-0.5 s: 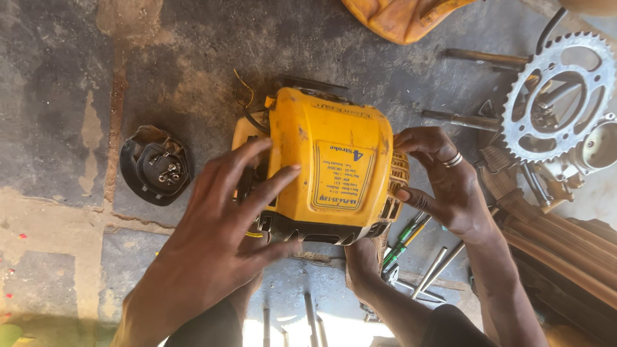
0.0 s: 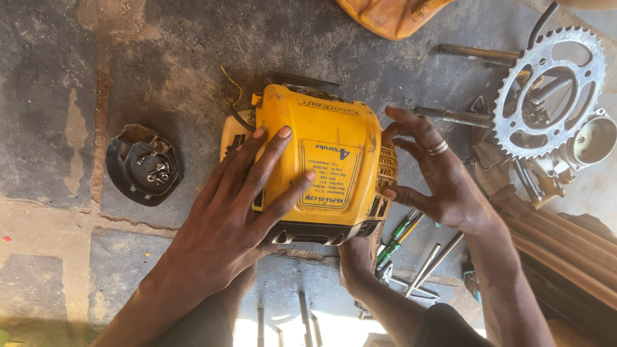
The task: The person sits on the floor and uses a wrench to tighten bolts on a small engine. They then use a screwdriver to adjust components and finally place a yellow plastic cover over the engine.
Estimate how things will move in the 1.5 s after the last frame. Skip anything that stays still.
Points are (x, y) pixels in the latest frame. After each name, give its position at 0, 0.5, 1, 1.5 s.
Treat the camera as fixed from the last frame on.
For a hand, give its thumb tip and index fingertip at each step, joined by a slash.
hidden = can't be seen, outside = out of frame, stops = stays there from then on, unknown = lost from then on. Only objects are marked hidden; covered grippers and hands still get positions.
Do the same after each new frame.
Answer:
left hand: (279, 234)/(310, 176) (272, 214)/(306, 168) (272, 212)/(304, 164) (273, 227)/(293, 167)
right hand: (382, 199)/(390, 117) (367, 194)/(354, 123) (361, 182)/(349, 127) (347, 216)/(326, 135)

